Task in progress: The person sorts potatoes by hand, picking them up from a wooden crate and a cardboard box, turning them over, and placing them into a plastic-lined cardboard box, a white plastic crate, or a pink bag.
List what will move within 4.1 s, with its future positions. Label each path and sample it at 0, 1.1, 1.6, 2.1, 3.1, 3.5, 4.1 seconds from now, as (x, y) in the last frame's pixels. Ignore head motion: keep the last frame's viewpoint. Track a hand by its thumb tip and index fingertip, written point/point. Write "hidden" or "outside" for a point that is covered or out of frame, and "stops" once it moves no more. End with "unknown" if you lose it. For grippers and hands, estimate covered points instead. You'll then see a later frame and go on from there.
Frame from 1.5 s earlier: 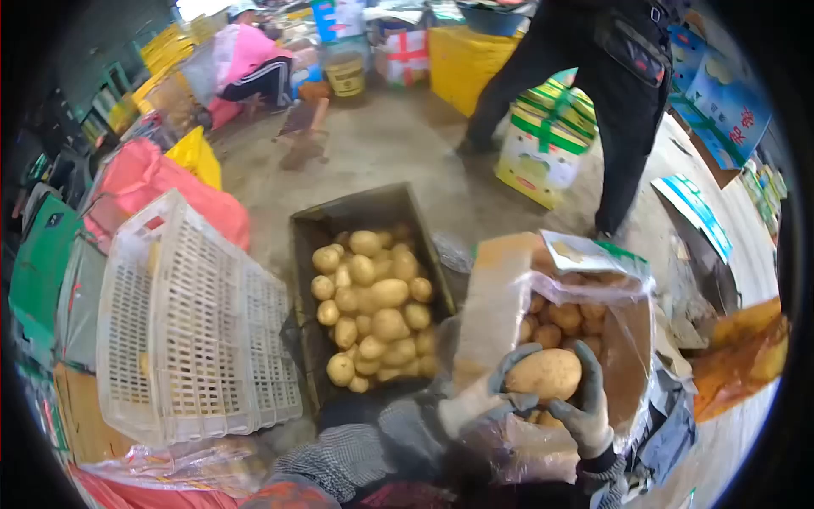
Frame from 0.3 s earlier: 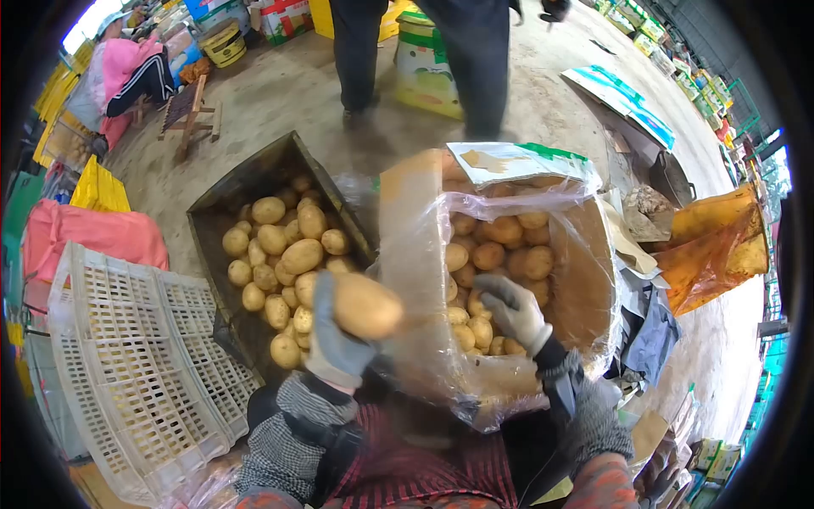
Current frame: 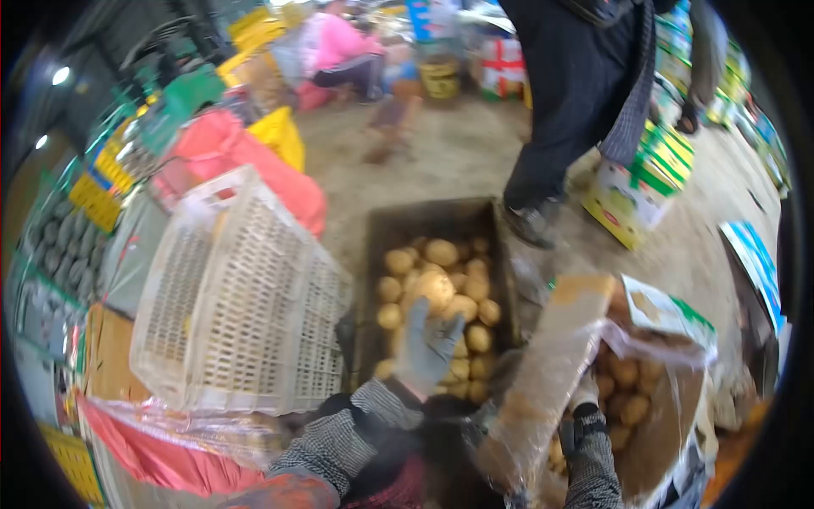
oblong yellow potato: (432, 290) (405, 289) stops
large oval potato: hidden (590, 454) (542, 499) (547, 491) hidden hidden hidden
left hand: (429, 307)/(445, 300) (582, 462)/(592, 425) (540, 487)/(565, 486) (533, 485)/(568, 478) (266, 390)/(326, 336) (529, 411)/(539, 386) (565, 412)/(586, 399)
right hand: (568, 385)/(577, 368) (604, 475)/(620, 437) (582, 479)/(582, 470) (585, 474)/(582, 459) (611, 453)/(613, 440) (590, 395)/(599, 373) (581, 366)/(580, 357)

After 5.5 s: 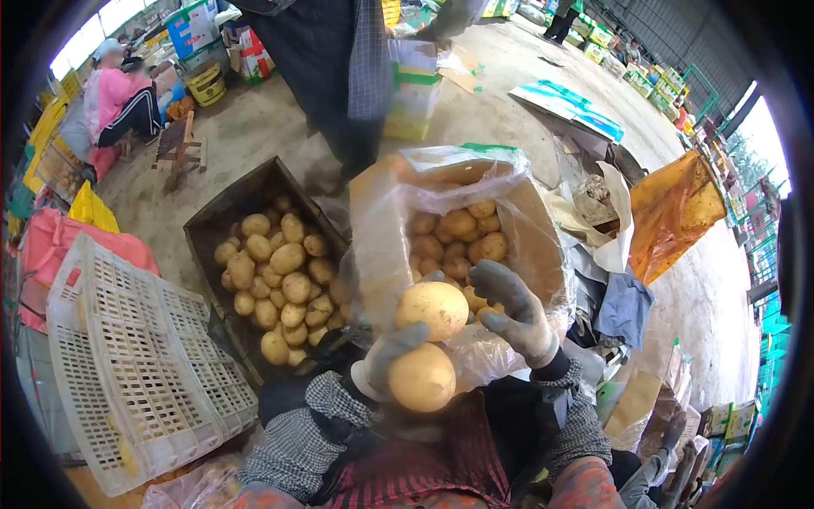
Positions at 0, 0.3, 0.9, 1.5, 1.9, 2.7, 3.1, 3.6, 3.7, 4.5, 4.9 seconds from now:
round yellow potato: (421, 378) (409, 373) (327, 300) (230, 233) (211, 225) (248, 242) hidden hidden hidden hidden hidden
oval yellow potato: (431, 310) (425, 312) (301, 256) (203, 240) (184, 247) hidden hidden hidden hidden hidden hidden
smooth yellow potato: hidden hidden hidden hidden hidden hidden hidden (265, 281) (254, 270) (258, 214) (270, 209)
left hand: (420, 323)/(449, 305) (411, 326)/(433, 313) (285, 264)/(321, 253) (194, 239)/(218, 216) (175, 245)/(200, 217) (239, 242)/(242, 236) (256, 266)/(235, 246) (262, 275)/(255, 271) (251, 262)/(244, 258) (263, 214)/(242, 207) (305, 239)/(301, 222)
right hand: (480, 322)/(483, 266) (466, 320)/(454, 279) (435, 305)/(437, 281) (379, 264)/(387, 212) (370, 255)/(362, 227) (365, 252)/(363, 236) stops

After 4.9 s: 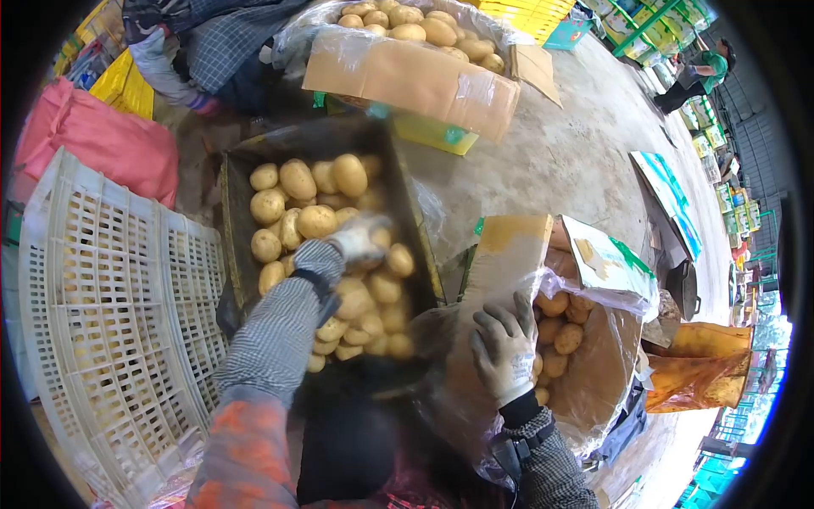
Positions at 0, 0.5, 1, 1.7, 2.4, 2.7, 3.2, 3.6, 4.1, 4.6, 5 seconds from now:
large tan potato: hidden hidden hidden hidden (573, 362) (551, 396) (400, 357) hidden hidden hidden hidden
speckled yellow potato: hidden hidden hidden hidden hidden hidden hidden hidden hidden (547, 361) (499, 407)
left hand: (388, 247)/(389, 218) (365, 360)/(364, 336) (400, 273)/(397, 236) (389, 343)/(391, 313) (507, 370)/(527, 317) (552, 441)/(575, 367) (390, 349)/(391, 320) (410, 325)/(413, 302) (431, 352)/(443, 323) (462, 393)/(473, 352) (490, 417)/(501, 370)
right hand: (480, 337)/(484, 319) (478, 340)/(482, 319) (476, 341)/(485, 315) (513, 325)/(527, 300) (609, 337)/(555, 331) (581, 378)/(576, 361) (565, 374)/(563, 364) (511, 341)/(517, 331) (526, 357)/(524, 337) (538, 378)/(551, 341) (514, 384)/(528, 357)

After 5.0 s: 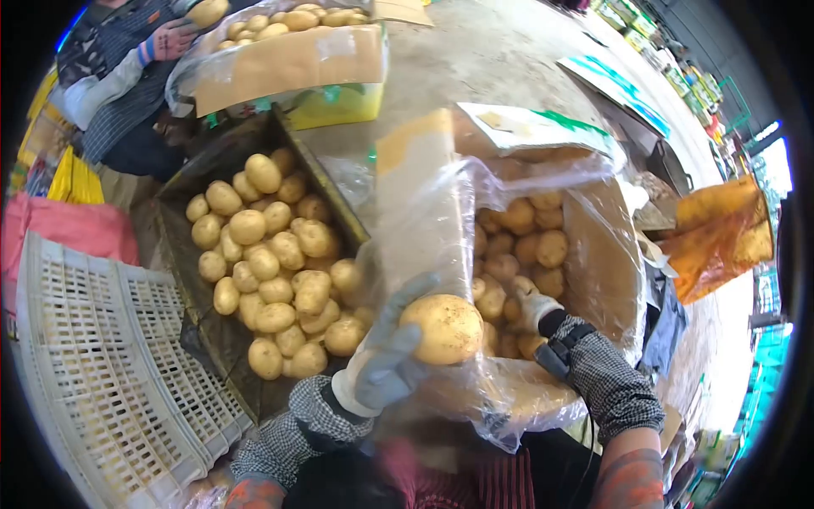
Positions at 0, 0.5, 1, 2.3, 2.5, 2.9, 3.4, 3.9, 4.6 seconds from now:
speckled yellow potato: (440, 328) (377, 341) (357, 382) hidden hidden hidden hidden hidden hidden
round tan potato: (521, 290) (510, 273) (363, 305) hidden hidden hidden hidden hidden hidden
oval tan potato: hidden hidden hidden hidden hidden (517, 273) (466, 272) (292, 240) hidden
left hand: (420, 340)/(431, 283) (362, 323)/(379, 296) (369, 346)/(353, 265) (307, 241)/(326, 212) (432, 295)/(447, 235) (471, 306)/(480, 246) (466, 318)/(447, 244) (270, 258)/(292, 230) (321, 275)/(331, 238)
right hand: (510, 320)/(514, 285) (540, 281)/(514, 238) (385, 347)/(383, 260) (539, 307)/(542, 295) (528, 297)/(530, 275) (516, 280)/(523, 265) (490, 313)/(485, 243) (500, 269)/(497, 253) (474, 299)/(482, 278)

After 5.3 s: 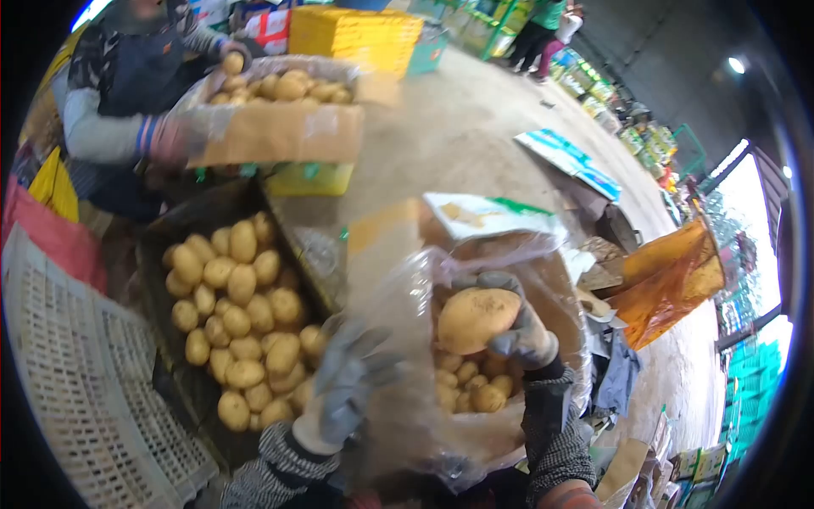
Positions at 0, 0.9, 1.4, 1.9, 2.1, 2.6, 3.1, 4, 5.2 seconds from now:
large blemished potato: (477, 319) (344, 352) (345, 356) (356, 358) (339, 357) (213, 441) hidden hidden hidden
left hand: (349, 377)/(362, 319) (363, 400)/(276, 310) (356, 400)/(305, 312) (373, 403)/(341, 342) (363, 390)/(325, 324) (266, 477)/(175, 390) unknown
right hand: (493, 349)/(472, 283) (364, 386)/(356, 315) (364, 375)/(353, 314) (354, 382)/(358, 316) (360, 368)/(353, 317) (353, 359)/(347, 319) (487, 410)/(484, 399) (473, 424)/(482, 412) (484, 327)/(494, 301)

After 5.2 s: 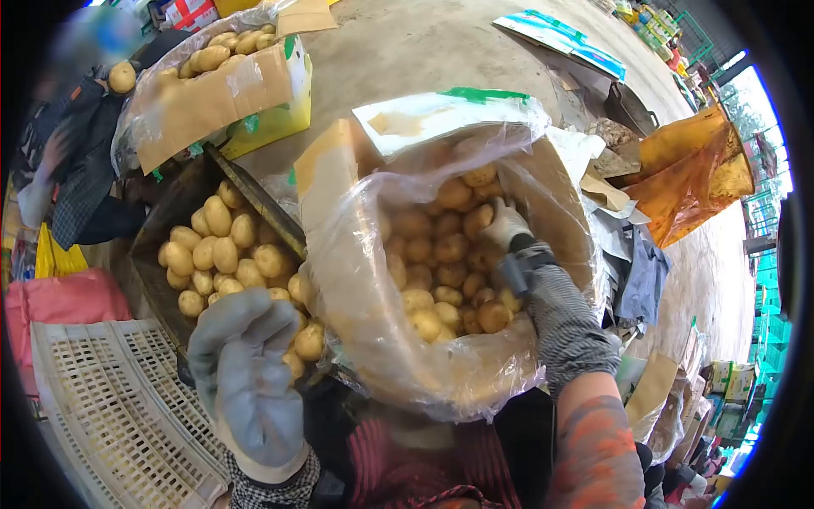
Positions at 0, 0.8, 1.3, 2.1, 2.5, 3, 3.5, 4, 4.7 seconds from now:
large round potato: (481, 221) (438, 435) (510, 417) hidden hidden hidden hidden hidden hidden
potato with a dark spot: hidden hidden hidden hidden (424, 273) (517, 413) (525, 385) (548, 367) (531, 380)
left hand: (237, 363)/(237, 300) (385, 432)/(475, 399) (503, 487)/(495, 385) (187, 392)/(175, 359) (243, 497)/(220, 413) (525, 417)/(519, 350) (521, 386)/(537, 333) (531, 382)/(523, 322) (523, 389)/(521, 327)
right hand: (474, 238)/(483, 206) (555, 403)/(525, 357) (555, 355)/(535, 313) (452, 284)/(455, 257) (432, 303)/(426, 250) (504, 443)/(552, 372) (516, 398)/(554, 352) (527, 390)/(577, 337) (523, 392)/(562, 350)

